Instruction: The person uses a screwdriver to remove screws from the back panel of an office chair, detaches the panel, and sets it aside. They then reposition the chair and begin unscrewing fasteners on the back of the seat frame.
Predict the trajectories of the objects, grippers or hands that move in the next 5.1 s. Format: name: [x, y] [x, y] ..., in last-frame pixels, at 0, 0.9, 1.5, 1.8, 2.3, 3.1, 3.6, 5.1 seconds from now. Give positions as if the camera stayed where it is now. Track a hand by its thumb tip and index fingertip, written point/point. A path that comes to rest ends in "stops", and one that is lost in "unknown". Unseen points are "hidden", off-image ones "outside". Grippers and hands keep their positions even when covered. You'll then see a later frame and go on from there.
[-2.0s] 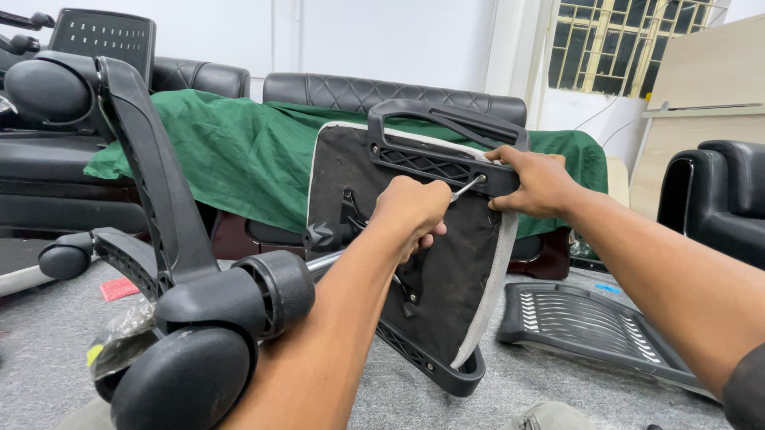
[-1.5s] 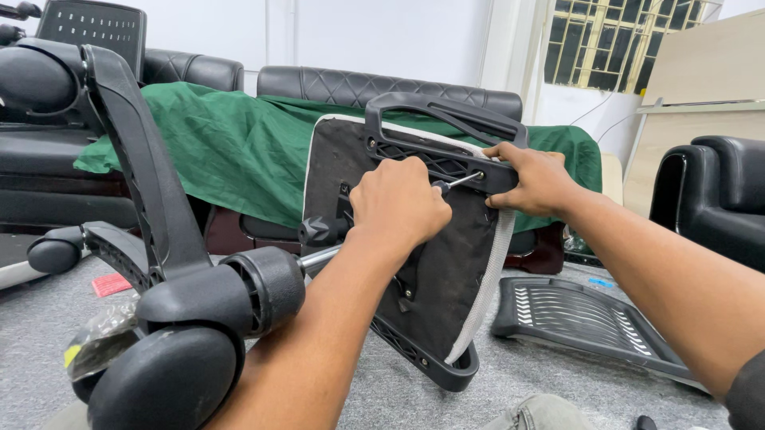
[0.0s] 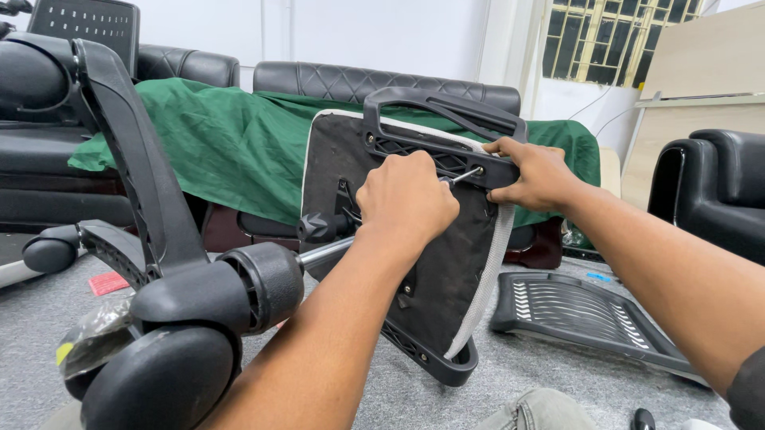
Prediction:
black-handled screwdriver: [447, 183] [463, 183] [447, 197] [441, 188] [445, 191] [449, 188] [450, 193] [454, 186]
left hand: [439, 189]/[423, 184] [469, 200]/[447, 181] [443, 190]/[443, 212] [437, 195]/[426, 189] [443, 202]/[433, 198] [440, 197]/[433, 195] [445, 190]/[440, 199] [444, 188]/[440, 185]
right hand: [492, 199]/[488, 148] [497, 196]/[490, 149] [499, 194]/[491, 148] [499, 194]/[491, 148] [500, 196]/[493, 149] [501, 196]/[493, 151] [501, 196]/[493, 149] [493, 184]/[492, 148]

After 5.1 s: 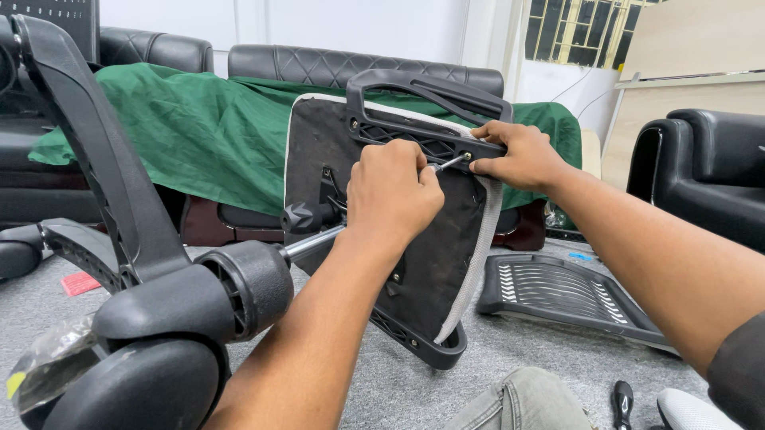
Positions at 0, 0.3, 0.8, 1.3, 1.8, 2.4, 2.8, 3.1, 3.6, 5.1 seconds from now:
left hand: [424, 173]/[420, 170] [421, 187]/[410, 183] [411, 183]/[408, 167] [416, 179]/[409, 167] [415, 180]/[406, 182] [416, 184]/[402, 168] [411, 161]/[403, 165] [423, 193]/[408, 171] [406, 174]/[401, 174] [410, 173]/[397, 169]

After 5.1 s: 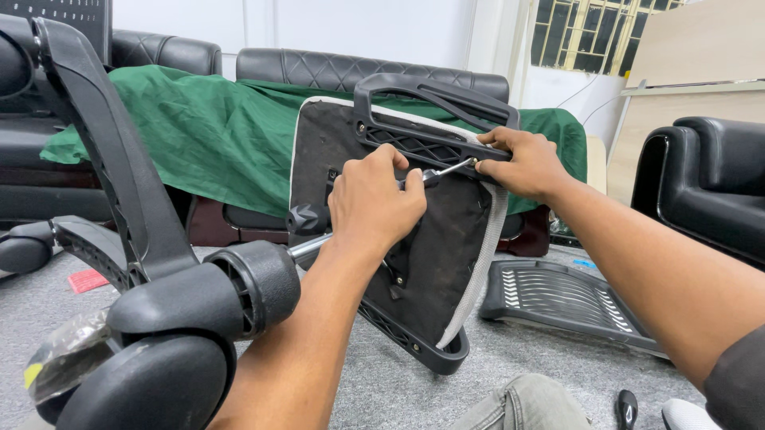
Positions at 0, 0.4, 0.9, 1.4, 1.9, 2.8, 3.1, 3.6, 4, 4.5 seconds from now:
left hand: [413, 178]/[401, 173] [415, 203]/[406, 186] [417, 182]/[404, 179] [412, 181]/[401, 166] [411, 187]/[405, 163] [416, 202]/[414, 171] [423, 172]/[411, 159] [416, 165]/[407, 169] [415, 201]/[408, 173] [419, 197]/[408, 183]

